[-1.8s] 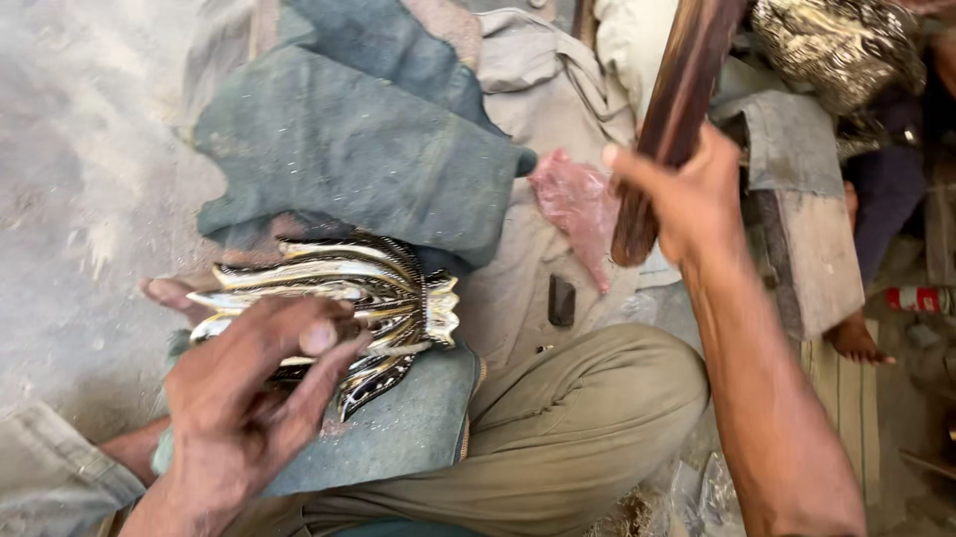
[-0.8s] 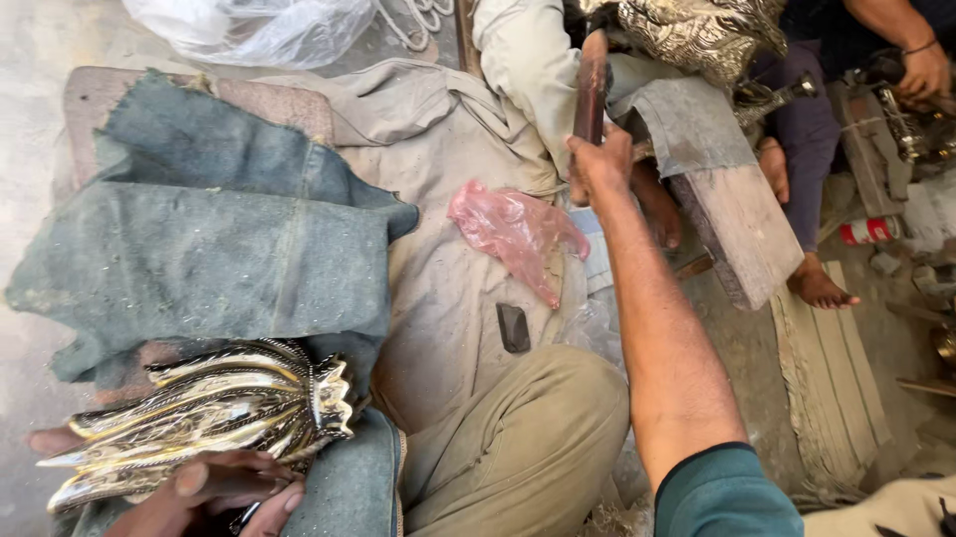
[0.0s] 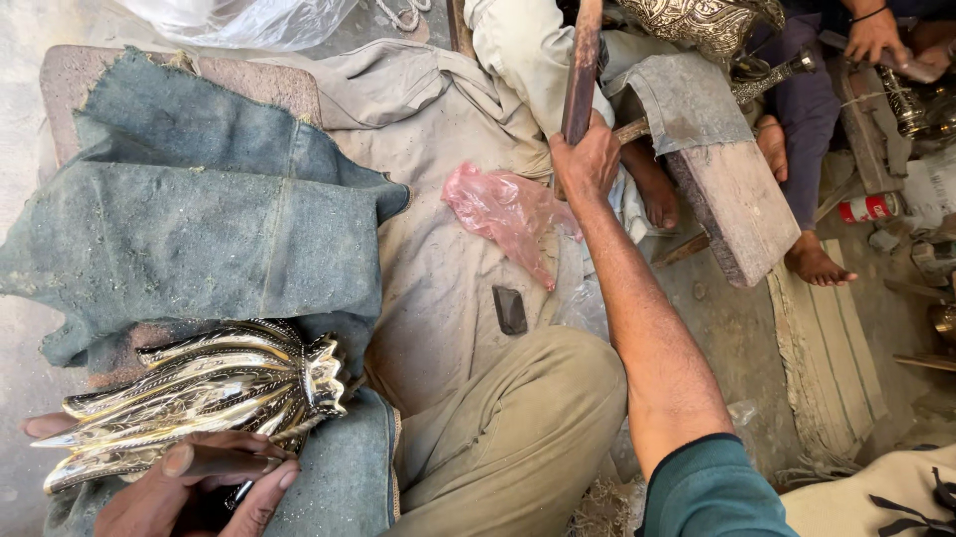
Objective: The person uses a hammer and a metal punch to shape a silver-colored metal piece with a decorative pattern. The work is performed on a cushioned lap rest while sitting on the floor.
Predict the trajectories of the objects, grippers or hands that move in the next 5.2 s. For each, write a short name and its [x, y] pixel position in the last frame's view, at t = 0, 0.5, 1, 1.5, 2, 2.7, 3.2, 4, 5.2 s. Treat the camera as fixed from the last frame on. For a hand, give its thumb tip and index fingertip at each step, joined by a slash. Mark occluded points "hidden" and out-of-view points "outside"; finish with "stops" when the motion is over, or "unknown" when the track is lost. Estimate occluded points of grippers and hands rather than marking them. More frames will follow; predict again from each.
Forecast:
wooden mallet stick: [578, 87] [553, 105] [603, 159] [466, 261] [439, 262] [462, 255] [590, 252] [505, 261] [571, 402]
metal punch with brown handle: [224, 462] [207, 459] [187, 455] [201, 477] outside outside [127, 449] [270, 379] [360, 418]
left hand: [276, 469]/[253, 452] [260, 468]/[232, 445] [256, 465]/[226, 440] [283, 469]/[247, 456] outside/[235, 528] outside [157, 490]/[145, 432] [250, 432]/[256, 383] [309, 409]/[364, 404]
right hand: [555, 139]/[572, 123] [538, 143]/[551, 136] [567, 128]/[604, 119] [448, 302]/[462, 288] [430, 319]/[446, 305] [437, 297]/[452, 288] [543, 268]/[559, 246] [474, 390]/[479, 338] [476, 514]/[492, 439]

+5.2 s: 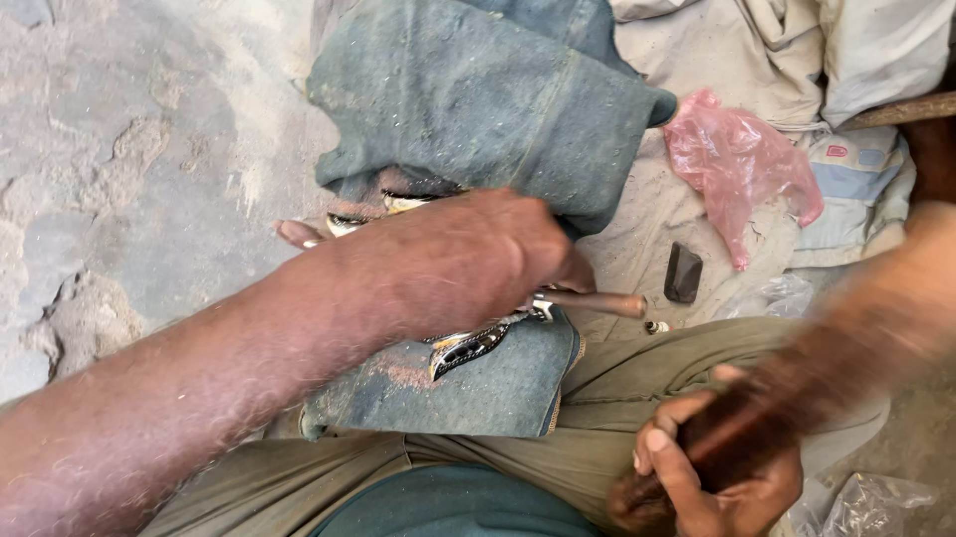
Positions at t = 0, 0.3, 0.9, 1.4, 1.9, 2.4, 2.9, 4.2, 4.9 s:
wooden mallet stick: [814, 373] [799, 337] [778, 149] [789, 156] [672, 196] [782, 331] [759, 282] [698, 176] [637, 236]
metal punch with brown handle: [586, 301] [588, 246] [517, 211] [461, 192] [441, 212] [558, 229] [392, 198] [411, 252] [406, 268]
left hand: [543, 275]/[589, 291] [534, 264]/[581, 247] [497, 265]/[504, 220] [459, 251]/[452, 209] [451, 276]/[451, 212] [565, 266]/[570, 198] [417, 261]/[413, 231] [396, 300]/[408, 227] [391, 304]/[407, 242]
right hand: [648, 436]/[689, 375] [664, 412]/[707, 343] [684, 242]/[725, 167] [728, 207]/[741, 162] [656, 235]/[648, 213] [809, 351]/[759, 294] [766, 305]/[728, 277] [697, 281]/[704, 214] [714, 280]/[722, 213]

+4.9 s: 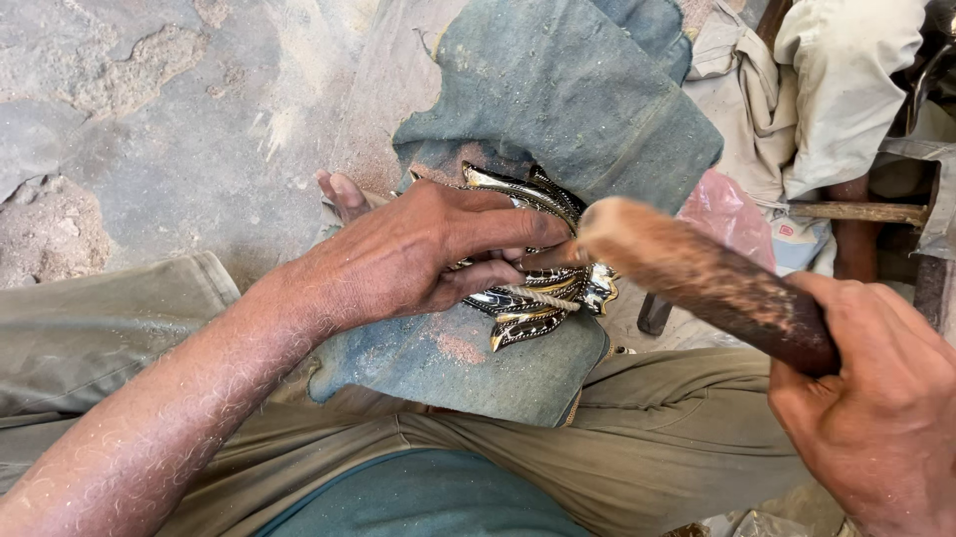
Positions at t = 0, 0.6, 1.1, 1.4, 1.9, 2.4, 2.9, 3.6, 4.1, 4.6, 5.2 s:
wooden mallet stick: [714, 283] [728, 279] [731, 283] [767, 252] [709, 275] [845, 236] [733, 257] [704, 258] [755, 248] [760, 243] [837, 226]
metal punch with brown handle: [553, 257] [552, 260] [554, 262] [550, 258] [546, 256] [549, 250] [546, 244] [542, 247] [545, 244] [538, 240] [535, 246]
right hand: [774, 336]/[803, 283] [762, 327]/[789, 286] [761, 315]/[794, 294] [759, 315]/[783, 289] [753, 309]/[784, 280] [752, 298]/[778, 279] [756, 309]/[782, 278] [757, 303]/[779, 275] [753, 299]/[778, 269] [758, 300]/[783, 277] [749, 298]/[768, 268]

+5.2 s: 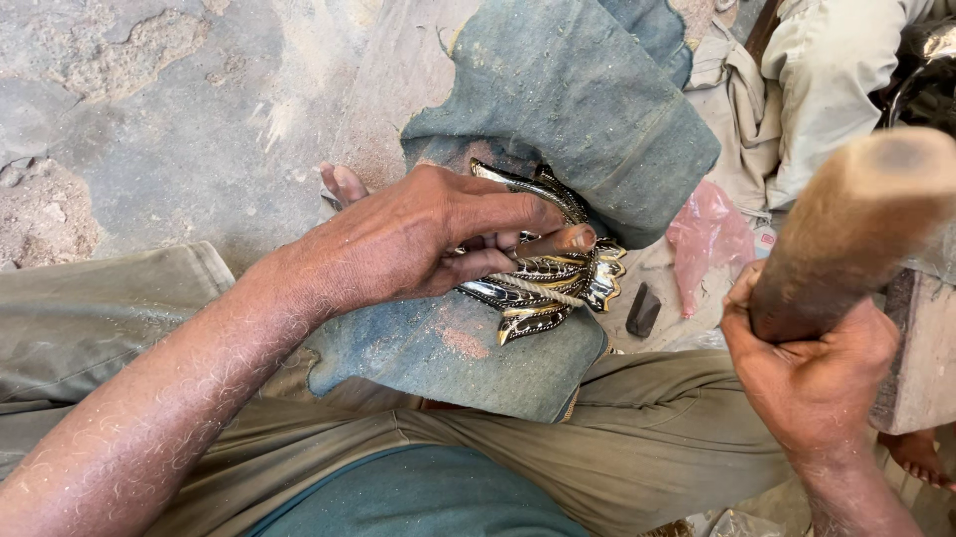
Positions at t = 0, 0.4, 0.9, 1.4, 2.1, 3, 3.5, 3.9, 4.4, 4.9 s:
wooden mallet stick: [839, 239] [848, 239] [870, 241] [704, 261] [747, 251] [867, 294] [720, 314] [722, 305] [863, 269] [812, 333]
metal punch with brown handle: [553, 242] [554, 245] [556, 238] [547, 240] [542, 242] [584, 227] [573, 247] [573, 244] [519, 255] hidden
left hand: [518, 275]/[571, 225] [513, 274]/[565, 226] [515, 273]/[564, 222] [517, 271]/[565, 223] [514, 271]/[562, 224] [534, 265]/[585, 218] [530, 274]/[587, 230] [527, 267]/[592, 225] [534, 342]/[528, 291] [531, 507]/[515, 489]
right hand: [751, 305]/[772, 276] [755, 300]/[779, 279] [751, 303]/[770, 279] [750, 301]/[770, 279] [750, 309]/[779, 275] [724, 355]/[767, 310] [710, 382]/[756, 345] [699, 377]/[739, 343] [761, 305]/[786, 289] [816, 292]/[828, 284]

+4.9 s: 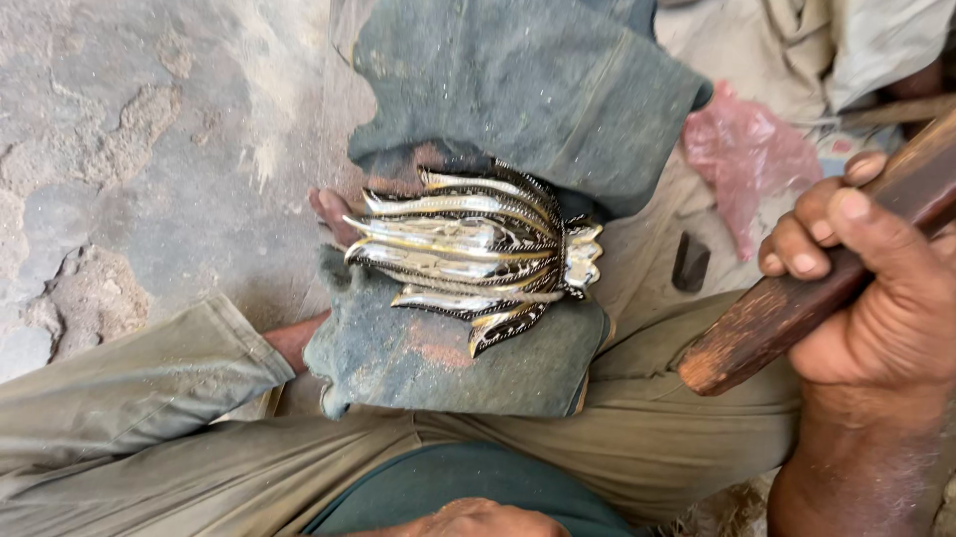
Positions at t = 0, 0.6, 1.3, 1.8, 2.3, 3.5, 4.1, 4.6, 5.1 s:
wooden mallet stick: [844, 261] [879, 194] [929, 170] [804, 216] [951, 294] [721, 215] [717, 197] [877, 190] [699, 202]
metal punch with brown handle: hidden hidden hidden [466, 169] [570, 166] [588, 209] [590, 208] [585, 208] [572, 206]
left hand: [559, 494]/[541, 478] [587, 498]/[571, 483] [576, 479]/[561, 466] [470, 235]/[470, 200] [537, 219]/[566, 158] [542, 245]/[604, 185] [535, 244]/[607, 187] [525, 237]/[598, 185] [519, 233]/[587, 179]
right hand: [840, 211]/[859, 195] [820, 197]/[834, 183] [816, 213]/[831, 182] [757, 253]/[750, 216] [836, 320]/[897, 217] [747, 267]/[775, 230] [732, 252]/[757, 230] [722, 249]/[747, 231] [713, 255]/[734, 235]

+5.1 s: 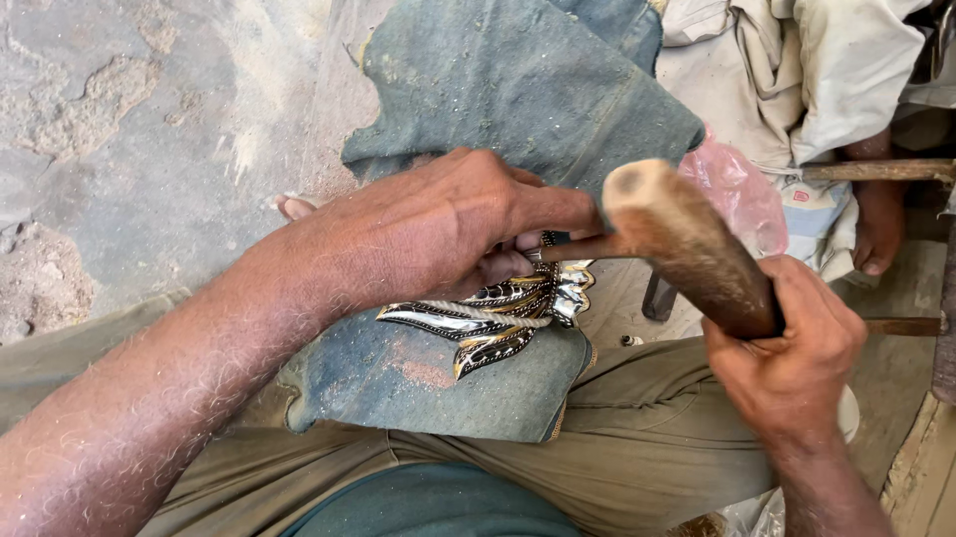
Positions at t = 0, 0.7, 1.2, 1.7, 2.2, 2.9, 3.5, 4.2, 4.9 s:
wooden mallet stick: [696, 251] [736, 236] [800, 242] [865, 283] [733, 269] [851, 249] [891, 342] [797, 303] [763, 293]
metal punch with brown handle: [580, 249] [590, 243] [585, 246] [579, 209] [579, 223] [589, 227] [588, 234] [618, 206] [611, 206]
left hand: [525, 270]/[597, 225] [531, 273]/[597, 223] [535, 271]/[600, 225] [533, 257]/[588, 191] [533, 264]/[591, 201] [537, 259]/[592, 209] [539, 270]/[607, 211] [576, 255]/[612, 209] [562, 251]/[586, 221]
right hand: [706, 303]/[727, 286] [709, 302]/[728, 282] [724, 304]/[743, 283] [746, 315]/[808, 273] [731, 362]/[769, 322] [741, 364]/[772, 333] [764, 354]/[802, 332] [741, 392]/[761, 325] [741, 377]/[749, 324]

